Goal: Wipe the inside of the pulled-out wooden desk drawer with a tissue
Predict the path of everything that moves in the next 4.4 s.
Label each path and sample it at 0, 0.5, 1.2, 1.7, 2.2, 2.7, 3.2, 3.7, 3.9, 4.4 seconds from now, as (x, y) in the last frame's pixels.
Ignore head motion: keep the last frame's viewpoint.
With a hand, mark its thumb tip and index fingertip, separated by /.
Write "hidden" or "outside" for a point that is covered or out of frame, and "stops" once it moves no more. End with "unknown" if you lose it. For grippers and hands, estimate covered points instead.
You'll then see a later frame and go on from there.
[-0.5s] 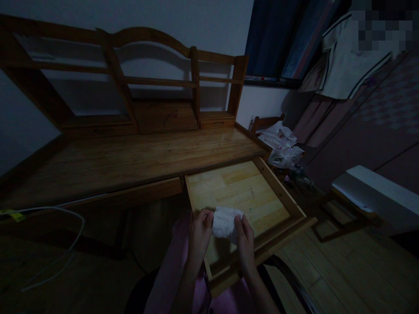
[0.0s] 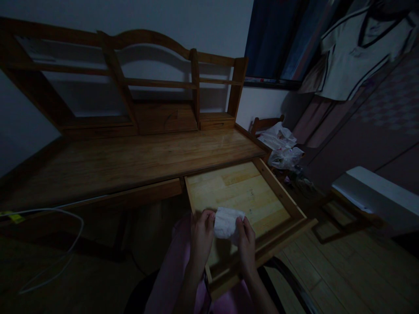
white tissue: (228, 223) (246, 214) (263, 233) (284, 201) (307, 216) (315, 229) (291, 244) (248, 269) (197, 289) (212, 288)
right hand: (240, 217)/(233, 216) (255, 214)/(252, 212) (265, 231)/(267, 237) (291, 204)/(290, 197) (308, 215)/(309, 221) (288, 223)/(287, 224) (254, 245)/(255, 248) (212, 282)/(216, 280) (201, 301)/(203, 290) (216, 301)/(208, 291)

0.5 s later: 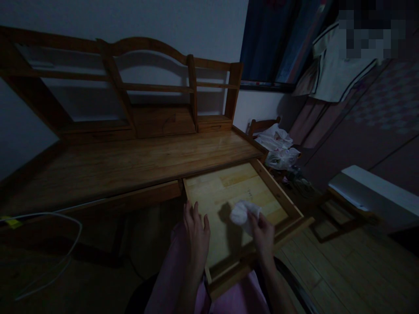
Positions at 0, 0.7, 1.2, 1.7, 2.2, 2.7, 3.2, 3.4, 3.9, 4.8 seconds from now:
white tissue: (243, 214) (260, 232) (280, 200) (302, 215) (310, 227) (287, 242) (245, 267) (196, 289) (210, 287) (266, 229)
left hand: (204, 214)/(197, 202) (201, 215)/(185, 205) (201, 216)/(192, 205) stops
right hand: (251, 213)/(249, 211) (262, 231)/(264, 236) (286, 202)/(286, 196) (303, 214)/(304, 219) (284, 221)/(284, 223) (251, 244)/(252, 247) (210, 282)/(214, 279) (199, 301)/(201, 290) (214, 300)/(206, 291) (270, 231)/(266, 232)

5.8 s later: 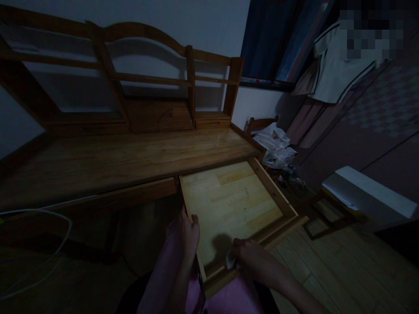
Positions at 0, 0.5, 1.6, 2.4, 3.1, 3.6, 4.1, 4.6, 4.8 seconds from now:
white tissue: (230, 260) hidden (236, 260) (239, 259) (292, 220) (280, 228) (264, 239) (271, 230) (265, 238)

